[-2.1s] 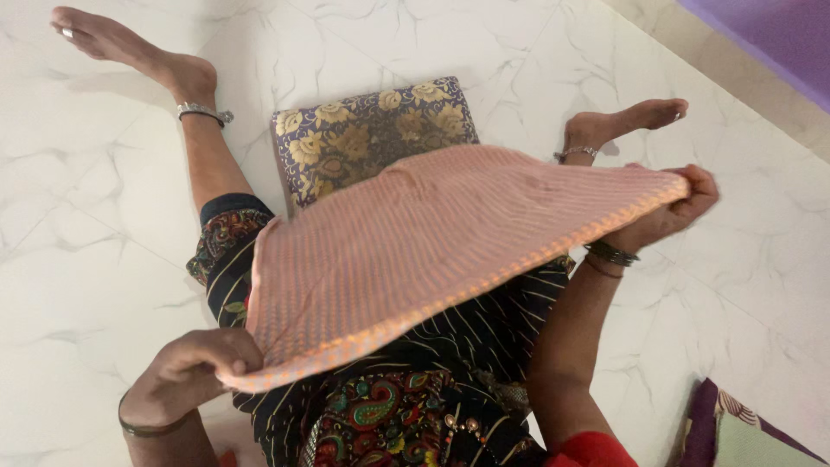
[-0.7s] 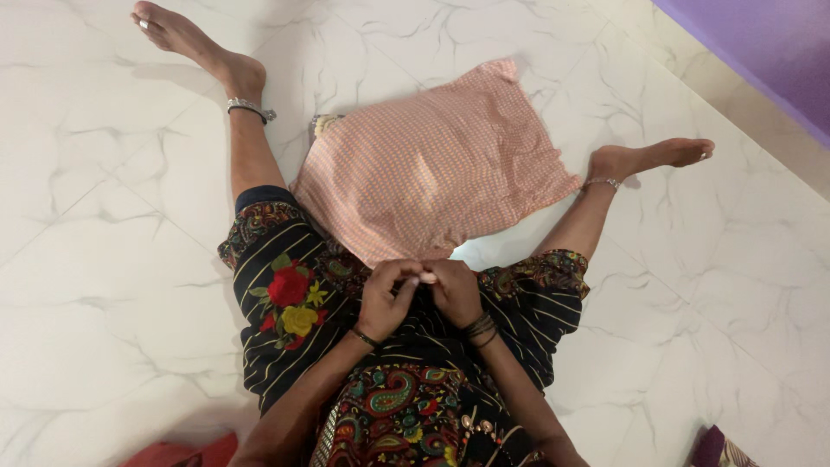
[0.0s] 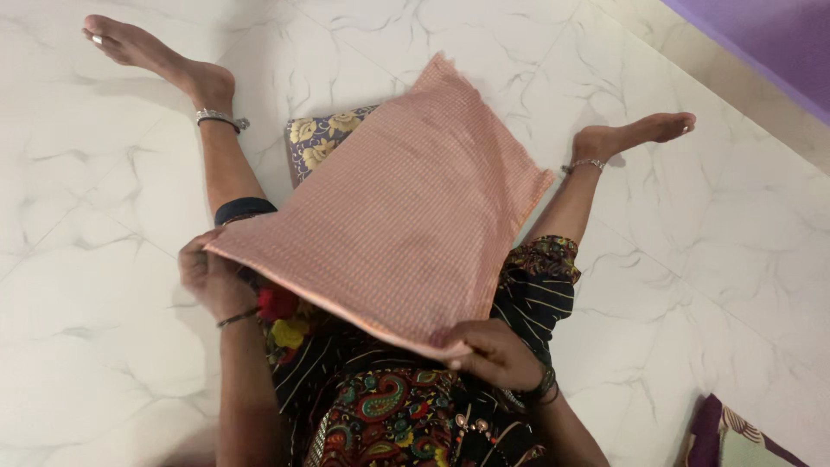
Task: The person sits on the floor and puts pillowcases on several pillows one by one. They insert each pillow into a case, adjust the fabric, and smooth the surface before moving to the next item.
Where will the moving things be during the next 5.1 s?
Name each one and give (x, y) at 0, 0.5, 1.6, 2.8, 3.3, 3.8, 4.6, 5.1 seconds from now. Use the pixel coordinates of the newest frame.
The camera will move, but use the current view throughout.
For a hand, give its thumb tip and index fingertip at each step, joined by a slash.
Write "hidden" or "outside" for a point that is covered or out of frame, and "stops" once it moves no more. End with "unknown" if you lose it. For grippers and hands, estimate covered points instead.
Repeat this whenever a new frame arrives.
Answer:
peach patterned cloth: (396, 221) (412, 306) (380, 248) (382, 160) (385, 178) (389, 175) (390, 189) (367, 186)
left hand: (215, 239)/(212, 239) (182, 120)/(119, 108) (240, 204)/(232, 201) (292, 246)/(293, 237) (300, 261)/(308, 246) (295, 251)/(301, 243) (309, 259)/(313, 250) (377, 259)/(383, 227)
right hand: (452, 362)/(450, 356) (548, 353)/(537, 350) (459, 262)/(461, 261) (537, 213)/(533, 209) (483, 209)/(487, 212) (504, 207)/(515, 195) (499, 207)/(498, 198) (407, 268)/(409, 260)

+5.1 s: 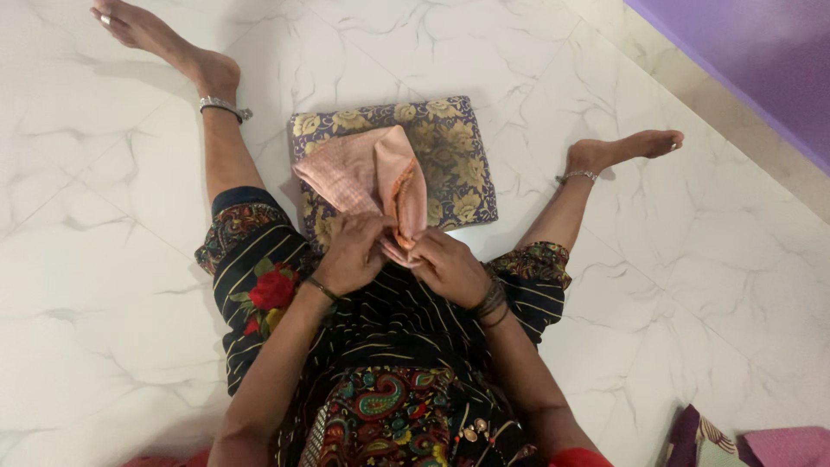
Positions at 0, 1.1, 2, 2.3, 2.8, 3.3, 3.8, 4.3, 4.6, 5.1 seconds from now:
peach patterned cloth: (373, 182) (438, 239) (399, 168) (394, 168) (399, 166) (399, 166) (399, 166) (455, 208) (564, 222) (676, 328)
purple and gold floral folded fabric: (434, 169) (434, 169) (434, 169) (434, 169) (434, 169) (434, 169) (408, 227) (392, 219) (484, 238) (622, 337)
left hand: (380, 254)/(388, 222) (336, 201)/(344, 190) (340, 204)/(325, 209) (325, 202)/(316, 209) (370, 154)/(358, 119) (362, 160)/(333, 133) (327, 185)/(289, 181) (424, 263)/(419, 244) (488, 284)/(482, 262) (336, 262)/(335, 250)
right hand: (411, 263)/(413, 254) (556, 238)/(554, 235) (483, 193)/(495, 182) (473, 194)/(481, 184) (376, 171)/(380, 147) (464, 149)/(481, 132) (485, 217)/(501, 217) (491, 242)/(486, 225) (585, 278)/(574, 250) (677, 366)/(696, 364)

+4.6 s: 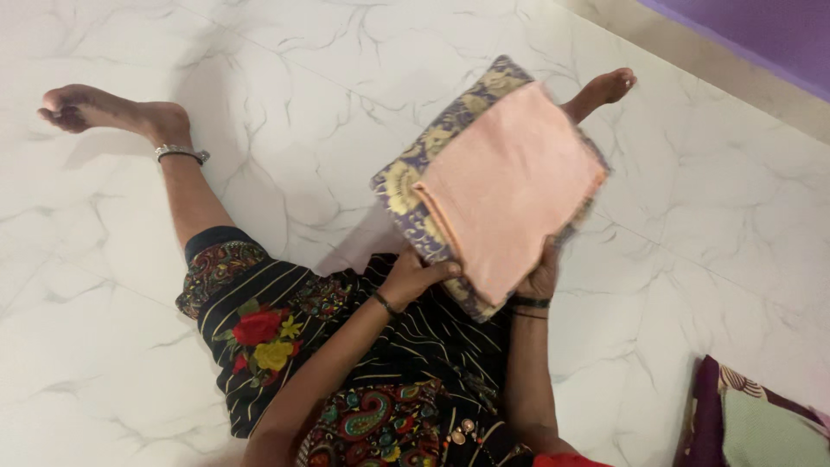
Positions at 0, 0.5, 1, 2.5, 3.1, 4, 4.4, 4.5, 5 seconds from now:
peach patterned cloth: (510, 188) (656, 268) (725, 285) stops
purple and gold floral folded fabric: (421, 221) (600, 289) (650, 287) stops
red geometric pillowcase: hidden hidden hidden (14, 176) (401, 129) (377, 134) (373, 130) (388, 131) (377, 160)
white pillow: hidden hidden hidden (115, 193) (417, 227) (409, 220) (419, 235) (435, 239) (383, 262)
left hand: (453, 266)/(447, 245) (309, 277)/(308, 266) (206, 257)/(211, 249) outside/(6, 119) (313, 248)/(309, 240) (278, 268)/(278, 263) (304, 265)/(285, 243) (316, 255)/(285, 227) (253, 198)/(252, 203)
right hand: (550, 239)/(537, 214) (669, 307)/(690, 300) (674, 308)/(722, 301) (482, 242)/(489, 228) (466, 244)/(482, 217) (356, 264)/(350, 250) (364, 255)/(366, 251) (378, 258)/(380, 253) (397, 316)/(403, 323)

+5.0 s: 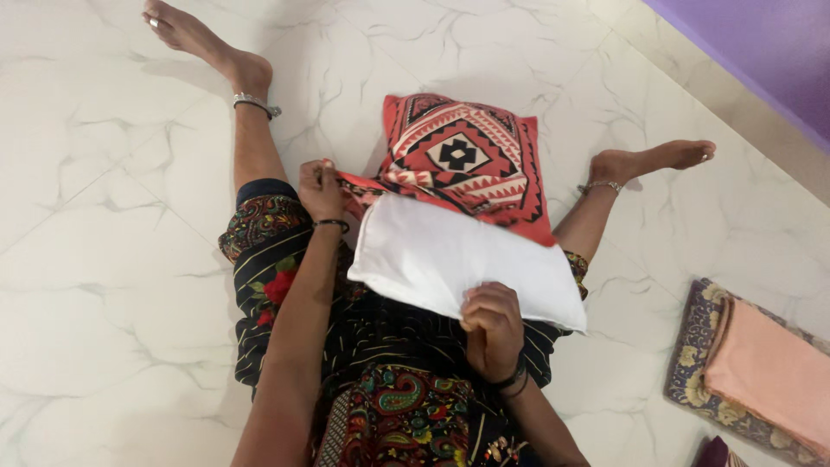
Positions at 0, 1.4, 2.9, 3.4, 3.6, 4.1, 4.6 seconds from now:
red geometric pillowcase: (456, 162) (435, 169) (462, 224) (479, 228) (514, 246) (471, 251) (479, 218)
white pillow: (460, 257) (304, 231) (340, 234) (329, 268) (315, 290) (348, 286) (338, 227)
left hand: (333, 166)/(330, 170) (346, 302)/(363, 281) (364, 132)/(352, 122) (392, 200)/(382, 210) (406, 273)/(394, 273) (392, 303)/(379, 308) (386, 234)/(368, 189)
right hand: (460, 312)/(467, 319) (379, 268)/(392, 237) (409, 305)/(409, 296) (418, 275)/(429, 256) (413, 251)/(416, 225) (495, 192)/(496, 193) (445, 247)/(451, 223)

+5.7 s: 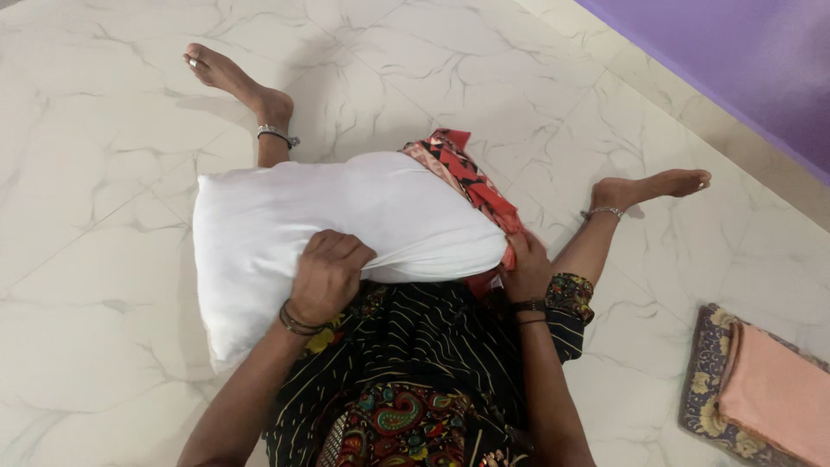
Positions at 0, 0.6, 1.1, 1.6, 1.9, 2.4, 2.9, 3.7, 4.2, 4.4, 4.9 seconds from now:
red geometric pillowcase: (473, 192) (629, 277) (604, 266) (619, 271) stops
white pillow: (350, 233) (389, 260) (429, 214) (442, 212) (436, 199) (433, 243) (419, 256) (430, 264) (451, 179) (450, 182) (439, 190)
left hand: (359, 263)/(369, 259) (357, 258)/(363, 250) (445, 291)/(449, 246) (343, 277)/(339, 268) (331, 242)/(333, 237) (281, 236)/(282, 241) (316, 196)/(308, 195) (333, 166)/(327, 168) (329, 138)/(333, 122) (330, 140)/(334, 140) (294, 141)/(309, 153)
right hand: (498, 257)/(507, 238) (673, 296)/(697, 300) (586, 281)/(621, 259) (529, 237)/(544, 220) (552, 238)/(553, 235) (594, 277)/(595, 276) (536, 226)/(549, 233) (550, 195)/(540, 206) (602, 188)/(595, 185) (591, 187)/(583, 187) (575, 206)/(574, 199)

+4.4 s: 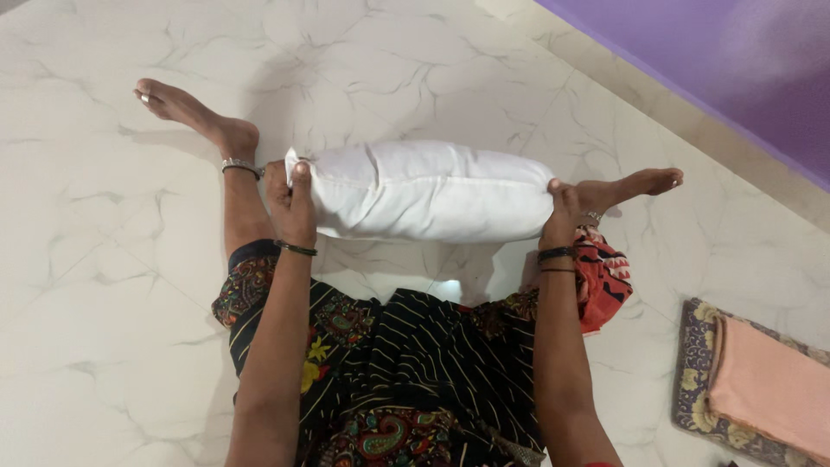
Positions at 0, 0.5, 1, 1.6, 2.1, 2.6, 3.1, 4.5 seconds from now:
red geometric pillowcase: (600, 276) (600, 276) (600, 276) (600, 276) (600, 276) (600, 276) (607, 275) (445, 281)
white pillow: (421, 192) (410, 203) (400, 273) stops
left hand: (288, 166)/(293, 165) (250, 171)/(269, 181) (247, 263)/(246, 267) (369, 260)/(341, 233) (382, 285)/(359, 248) (341, 307)/(299, 262) (332, 306)/(296, 267) (289, 256)/(296, 249)
right hand: (563, 185)/(556, 185) (548, 209)/(547, 201) (546, 278)/(557, 278) (466, 260)/(486, 235) (429, 286)/(442, 254) (488, 292)/(511, 269) (615, 287)/(634, 284) (574, 270)/(576, 260)

